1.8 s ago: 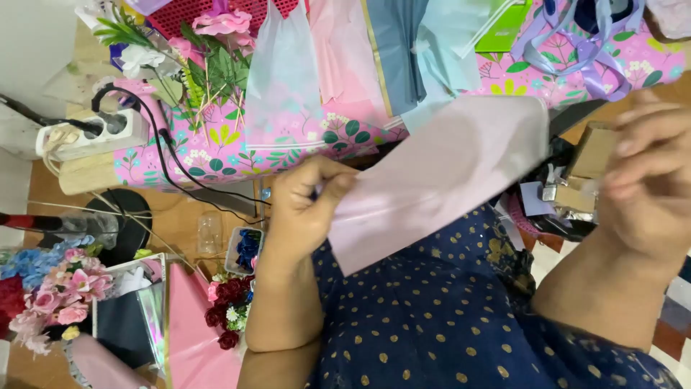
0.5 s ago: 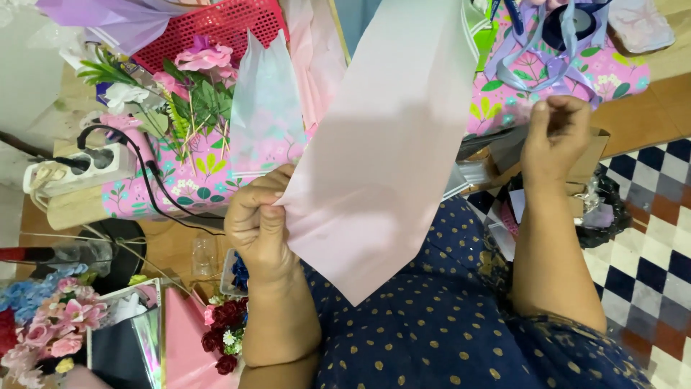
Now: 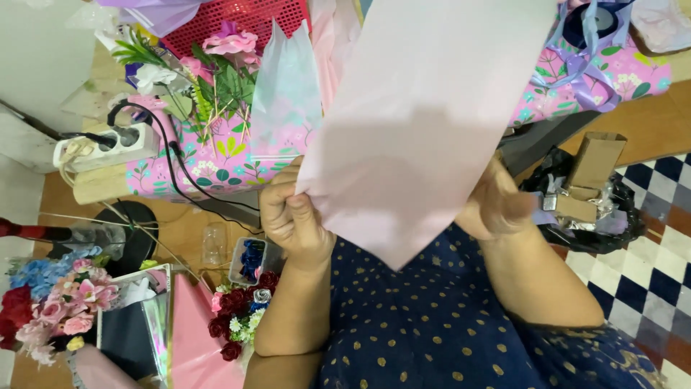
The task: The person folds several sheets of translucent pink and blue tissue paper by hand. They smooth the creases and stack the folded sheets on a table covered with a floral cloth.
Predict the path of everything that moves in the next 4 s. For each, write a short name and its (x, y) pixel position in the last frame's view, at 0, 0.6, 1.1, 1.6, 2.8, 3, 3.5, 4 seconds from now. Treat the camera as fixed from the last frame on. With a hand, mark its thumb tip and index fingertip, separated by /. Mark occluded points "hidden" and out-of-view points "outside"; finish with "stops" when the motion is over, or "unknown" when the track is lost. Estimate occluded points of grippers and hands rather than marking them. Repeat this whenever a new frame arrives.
pale pink white-striped sheet: (421, 113) (442, 116) (401, 162) (443, 196) (272, 92) (284, 75) (276, 73) (300, 85)
pink translucent sheet: (335, 43) (335, 43) (335, 43) (335, 43) (335, 43) (335, 43) (329, 18) outside
long light blue striped sheet: (409, 124) (409, 124) (409, 124) (409, 124) (409, 124) (409, 124) (409, 124) (411, 88)
left hand: (290, 195)/(305, 193) (358, 169)/(357, 167) (334, 171)/(330, 144) (369, 175)/(384, 166) (202, 34)/(207, 51) (224, 37)/(200, 5) (308, 94)/(291, 61) (343, 94)/(327, 71)
right hand: (546, 215)/(446, 125) (469, 214)/(459, 145) (469, 204)/(459, 131) (504, 129)/(504, 120) (362, 103)/(361, 78) (346, 121)/(339, 87) (353, 78)/(346, 68) (424, 10)/(417, 3)

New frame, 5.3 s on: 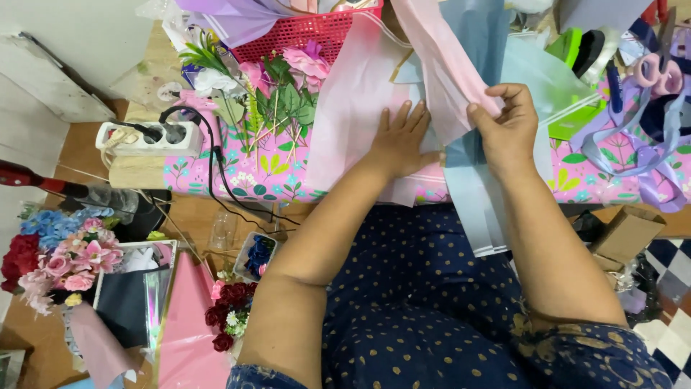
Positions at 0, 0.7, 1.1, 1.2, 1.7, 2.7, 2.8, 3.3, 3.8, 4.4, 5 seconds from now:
pink translucent sheet: (445, 59) (525, 62) (442, 66) (445, 65) (447, 66) (523, 73) (579, 65) (600, 89) (433, 125) (410, 203) (434, 220)
dark blue gold-edged sheet: (480, 49) (480, 49) (480, 49) (480, 49) (480, 49) (447, 81) (432, 70) (454, 78) (450, 93) (447, 108) (447, 108)
long light blue striped sheet: (473, 178) (464, 152) (463, 184) (463, 185) (461, 189) (504, 264) stops
left hand: (444, 154)/(429, 114) (459, 145)/(421, 98) (432, 126)/(411, 88) (430, 127)/(412, 90) (458, 152)/(413, 79) (415, 131)/(409, 81) (415, 127)/(403, 81) (456, 98)/(441, 62) (513, 193)/(510, 208) (492, 239)/(490, 248) (483, 233)/(491, 237)
right hand: (473, 105)/(492, 94) (549, 98)/(580, 89) (479, 118)/(496, 110) (477, 111)/(495, 100) (487, 104)/(504, 96) (572, 91)/(580, 106) (633, 79)/(645, 93) (673, 109)/outside outside (544, 283)/(551, 265) (565, 273)/(561, 253)

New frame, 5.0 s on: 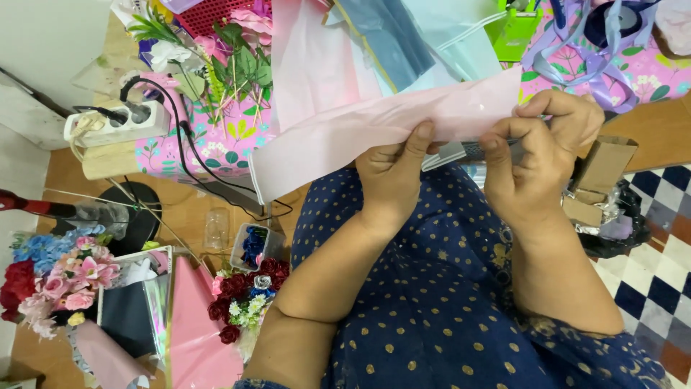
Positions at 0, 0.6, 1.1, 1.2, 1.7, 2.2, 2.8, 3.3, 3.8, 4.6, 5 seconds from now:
pink translucent sheet: (378, 124) (342, 121) (294, 122) (300, 120) (322, 114) (316, 128) (321, 116) (366, 115) (331, 119) (356, 108) (394, 102)
left hand: (425, 127)/(435, 133) (361, 118)/(366, 115) (324, 132)/(316, 110) (323, 132)/(313, 109) (367, 131)/(364, 111) (391, 153)/(382, 128) (383, 181)/(364, 140) (411, 165)/(426, 139) (404, 168)/(420, 145) (405, 161)/(403, 146) (430, 198)/(378, 109)
right hand: (494, 135)/(496, 128) (630, 90)/(621, 100) (613, 82)/(610, 82) (592, 86)/(589, 95) (536, 118)/(556, 102) (543, 148)/(486, 130) (461, 138)/(467, 110) (494, 113)/(614, 58) (445, 182)/(428, 179) (421, 187)/(415, 187) (430, 168)/(434, 165)

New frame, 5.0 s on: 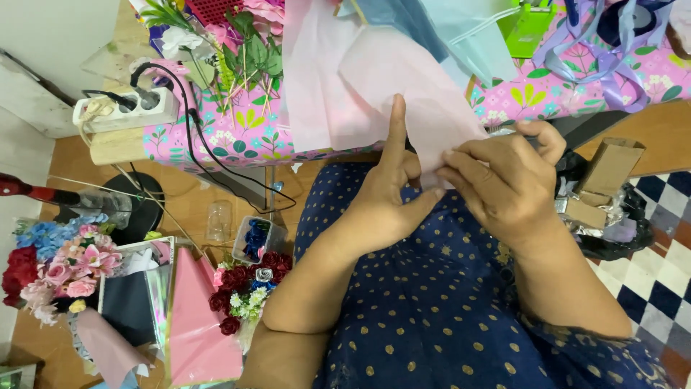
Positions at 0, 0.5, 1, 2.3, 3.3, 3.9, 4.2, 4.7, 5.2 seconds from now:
pink translucent sheet: (410, 92) (412, 93) (405, 95) (402, 101) (400, 104) (407, 90) (400, 96) (427, 116) (385, 93)
left hand: (442, 190)/(393, 99) (438, 185)/(398, 100) (437, 182)/(403, 105) (443, 172)/(418, 111) (411, 161)/(362, 106) (404, 143)/(358, 89) (396, 147)/(349, 96) (396, 175)/(389, 129) (370, 119)/(344, 84)
right hand: (444, 159)/(449, 156) (447, 162)/(452, 159) (454, 160)/(453, 164) (458, 149)/(458, 156) (621, 77)/(616, 83) (568, 104)/(565, 102) (571, 107)/(591, 91) (528, 99)/(448, 111) (420, 135)/(422, 112)

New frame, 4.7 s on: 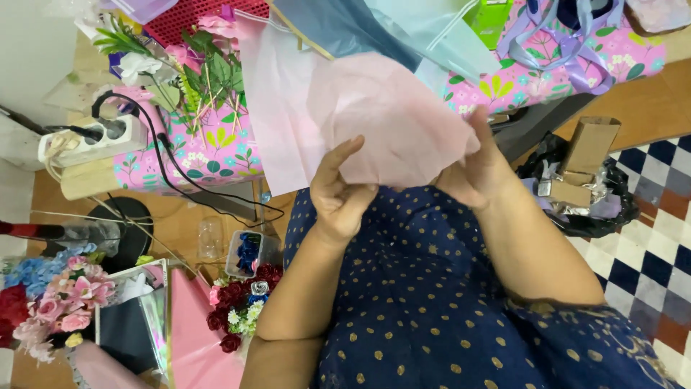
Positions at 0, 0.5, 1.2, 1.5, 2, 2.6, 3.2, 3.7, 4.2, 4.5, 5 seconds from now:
pink translucent sheet: (389, 121) (351, 98) (297, 85) (279, 122) (260, 93) (370, 86) (363, 91) (387, 133) (396, 111) (325, 96) (394, 47)
dark blue gold-edged sheet: (345, 27) (345, 27) outside (331, 3) (329, 5) (308, 14) stops
left hand: (368, 182)/(353, 137) (339, 126)/(309, 93) (270, 117)/(269, 105) (244, 133)/(246, 117) (238, 170)/(243, 140) (294, 134)/(311, 126) (287, 118)/(297, 91) (329, 156)/(336, 138) (311, 135)/(309, 104) (246, 141)/(223, 112) (307, 101)/(316, 126)
right hand: (485, 95)/(408, 115) (391, 137)/(391, 113) (357, 110)/(356, 67) (350, 104)/(343, 79) (352, 105)/(350, 70) (444, 36)/(453, 39) (434, 94)/(433, 89) (500, 108)/(435, 85) (458, 94)/(456, 91) (432, 129)/(439, 117) (472, 59)/(492, 61)

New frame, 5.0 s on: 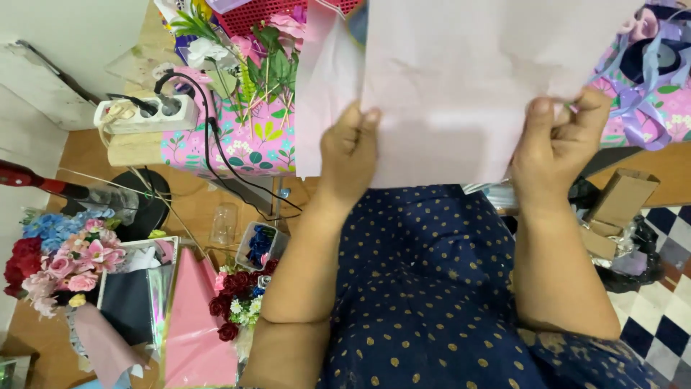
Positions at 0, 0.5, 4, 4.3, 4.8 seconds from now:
pink translucent sheet: (470, 76) (346, 76) (358, 103) stops
dark blue gold-edged sheet: (358, 22) (358, 22) (358, 22) (409, 35) outside
long light blue striped sheet: (477, 147) (477, 147) (477, 147) (477, 147) (465, 56)
wide light blue striped sheet: (496, 37) (496, 37) (496, 37) (496, 37) outside
left hand: (373, 114)/(375, 138) (285, 112)/(266, 67) (384, 108)/(377, 85) (392, 115)/(388, 91) (380, 94)/(381, 87)
right hand: (544, 100)/(563, 105) (402, 96)/(408, 56) unknown

